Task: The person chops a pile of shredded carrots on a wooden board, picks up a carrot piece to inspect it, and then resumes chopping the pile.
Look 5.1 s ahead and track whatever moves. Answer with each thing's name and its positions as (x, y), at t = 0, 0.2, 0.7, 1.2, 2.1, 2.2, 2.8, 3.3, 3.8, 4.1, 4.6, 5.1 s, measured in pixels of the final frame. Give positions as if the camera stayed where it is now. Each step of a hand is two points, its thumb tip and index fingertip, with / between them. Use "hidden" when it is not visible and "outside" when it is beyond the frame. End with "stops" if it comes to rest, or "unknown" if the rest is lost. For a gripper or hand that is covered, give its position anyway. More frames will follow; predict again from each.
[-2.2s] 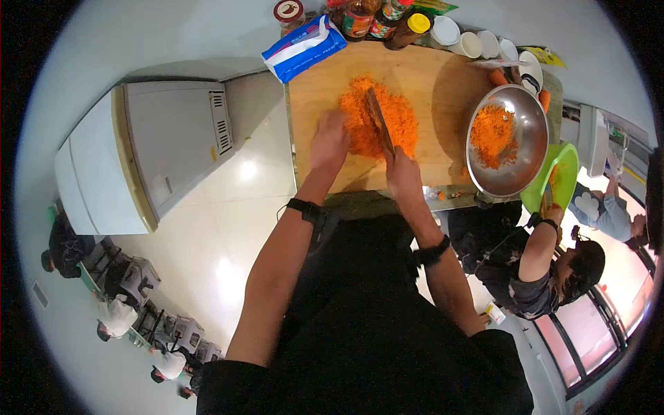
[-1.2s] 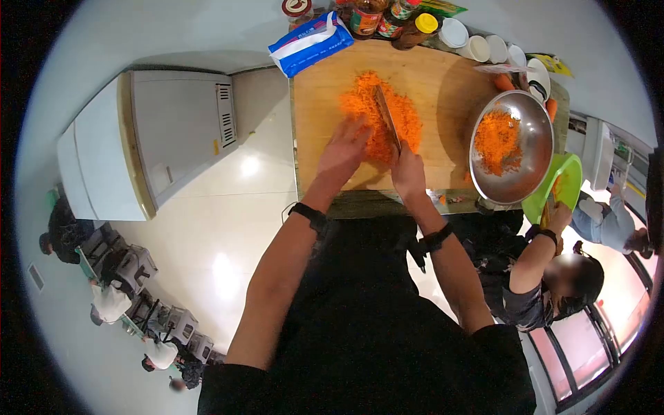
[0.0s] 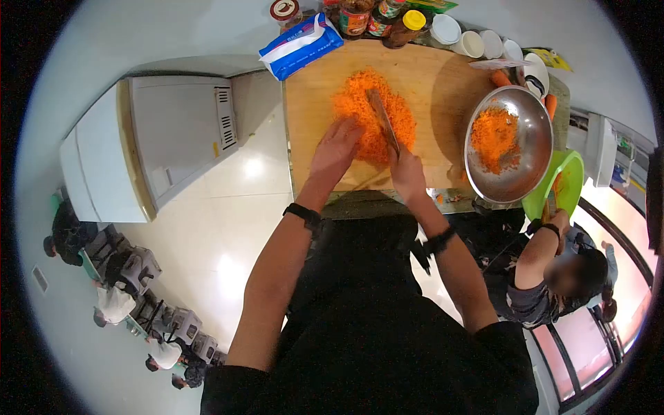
metal cleaver: (383, 120) (385, 116) (400, 123) (391, 111) (398, 115) (405, 117) (405, 116) (399, 118) (390, 117) (387, 116) (375, 113) (359, 106)
left hand: (354, 145)/(360, 130) (354, 146)/(362, 129) (353, 146)/(360, 127) (352, 145)/(360, 131) (355, 148)/(364, 128) (353, 144)/(362, 125) (355, 147)/(361, 130) (346, 144)/(357, 129) (348, 147)/(351, 127) (342, 147)/(343, 129) (339, 147)/(338, 129) (326, 149)/(328, 134)
right hand: (393, 150)/(398, 151) (395, 148)/(400, 147) (403, 148)/(409, 151) (395, 144)/(399, 145) (407, 148)/(411, 148) (414, 148)/(418, 150) (408, 150)/(411, 154) (401, 149)/(406, 152) (393, 146)/(399, 150) (389, 146)/(395, 151) (378, 146)/(385, 149) (365, 143)/(373, 148)

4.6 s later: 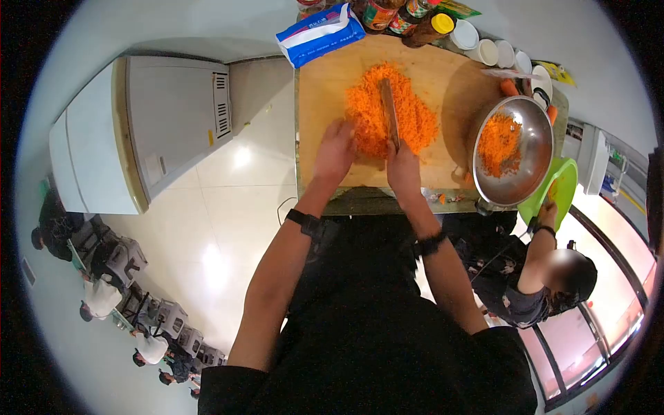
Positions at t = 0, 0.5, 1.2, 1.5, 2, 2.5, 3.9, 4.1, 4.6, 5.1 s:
metal cleaver: (389, 110) (375, 102) (371, 116) (368, 113) (361, 119) (378, 116) (383, 123) (390, 123) (404, 120) (406, 117)
left hand: (351, 142)/(352, 123) (339, 143)/(341, 128) (337, 135)/(337, 126) (334, 137)/(332, 133) (327, 133)/(328, 130) (338, 133)/(338, 122) (350, 143)/(355, 117) (348, 138)/(354, 112) stops
right hand: (391, 144)/(396, 147) (379, 140)/(385, 145) (374, 147)/(381, 150) (372, 148)/(380, 151) (367, 151)/(375, 153) (384, 150)/(390, 153) (387, 156)/(393, 157) (398, 154)/(403, 154) (406, 155)/(410, 158) (409, 150)/(413, 154)

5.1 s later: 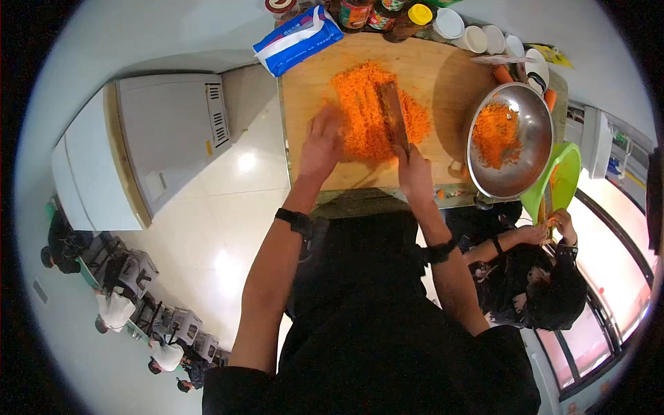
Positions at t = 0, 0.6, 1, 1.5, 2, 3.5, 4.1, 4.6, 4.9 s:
metal cleaver: (394, 115) (411, 135) (407, 110) (413, 112) (419, 113) (365, 94) (446, 125) (407, 128) (347, 164)
pile of shredded carrots: (377, 112) (377, 112) (377, 112) (377, 112) (376, 111) (373, 130) (396, 125) (380, 123) (384, 123)
left hand: (338, 137)/(339, 115) (335, 140)/(340, 117) (338, 137)/(341, 116) (340, 138)/(345, 118) (331, 125)/(334, 107) (315, 103)/(315, 83) (380, 116)/(372, 89) (329, 110)/(330, 101) (320, 98)/(322, 92)
right hand: (399, 149)/(405, 152) (423, 171)/(425, 167) (417, 157)/(421, 122) (419, 148)/(424, 143) (423, 146)/(428, 139) (410, 119)/(392, 96) (440, 162)/(450, 141) (409, 168)/(412, 152) (368, 186)/(366, 173)

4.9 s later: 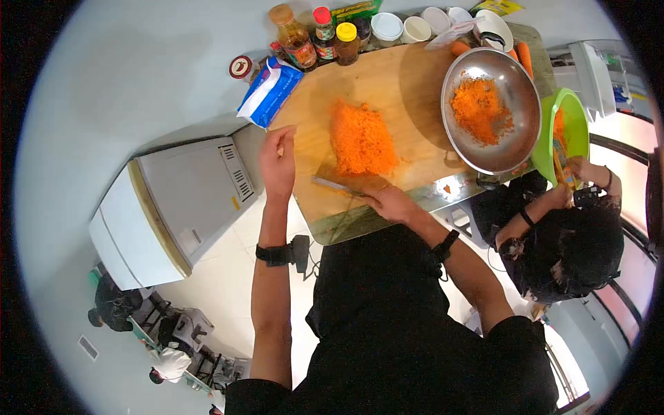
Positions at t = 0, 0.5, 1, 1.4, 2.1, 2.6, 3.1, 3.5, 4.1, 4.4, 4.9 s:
metal cleaver: (340, 186) (386, 144) (402, 123) (382, 129) (384, 134) (374, 131) (378, 142) (379, 142) (388, 138) (385, 136) (388, 128)
left hand: (291, 136)/(292, 130) (335, 108)/(334, 93) (349, 148)/(348, 129) (348, 160)/(338, 135) stops
right hand: (365, 200)/(361, 189) (407, 173)/(408, 167) (413, 151)/(415, 142) (396, 158)/(399, 150) (397, 167)/(397, 155) (388, 168)/(388, 156) (390, 172)/(391, 163) (392, 170)/(393, 161) (401, 168)/(402, 157) (399, 160)/(402, 156) (400, 157)/(403, 150)

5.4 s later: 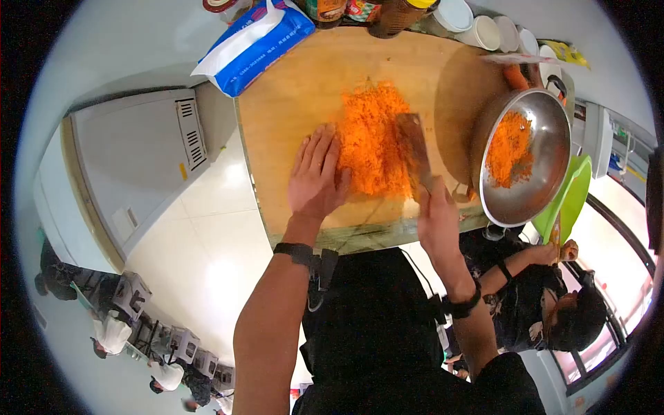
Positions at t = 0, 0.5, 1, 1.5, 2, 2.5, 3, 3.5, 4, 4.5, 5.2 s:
metal cleaver: (415, 149) (416, 144) (409, 133) (422, 138) (386, 133) (376, 132) (359, 127) (348, 130) (338, 134) (372, 145) (372, 142)
left hand: (344, 169)/(337, 138) (343, 168)/(337, 137) (343, 169)/(336, 137) (344, 170)/(336, 138) (335, 168)/(329, 141) (308, 163)/(305, 141) (305, 165)/(302, 148) (304, 167)/(300, 149) (303, 163)/(298, 152) (301, 166)/(299, 153) (309, 164)/(303, 154)
right hand: (423, 190)/(428, 186) (421, 186)/(427, 181) (415, 175)/(421, 173) (426, 176)/(432, 172) (390, 177)/(397, 174) (380, 191)/(384, 173) (368, 181)/(370, 170) (356, 178)/(362, 174) (353, 182)/(357, 175) (382, 196)/(384, 183) (387, 185)/(391, 177)

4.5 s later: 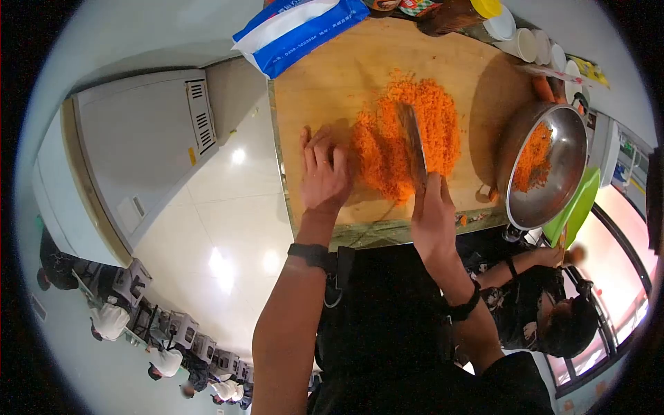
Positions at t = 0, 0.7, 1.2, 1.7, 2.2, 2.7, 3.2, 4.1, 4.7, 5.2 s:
metal cleaver: (413, 143) (415, 140) (426, 144) (435, 138) (446, 147) (439, 142) (432, 133) (458, 147) (468, 140) (470, 137)
left hand: (337, 158)/(336, 145) (345, 157)/(342, 146) (344, 156)/(338, 142) (346, 158)/(339, 141) (355, 157)/(359, 135) (355, 157)/(364, 133) (354, 155)/(361, 134) stops
right hand: (420, 195)/(424, 182) (427, 185)/(431, 177) (430, 187)/(434, 178) (439, 180)/(445, 175) (450, 182)/(455, 179) (442, 182)/(447, 180) (437, 175)/(440, 172) (461, 183)/(463, 178) (462, 177)/(465, 171) (464, 172)/(462, 163)

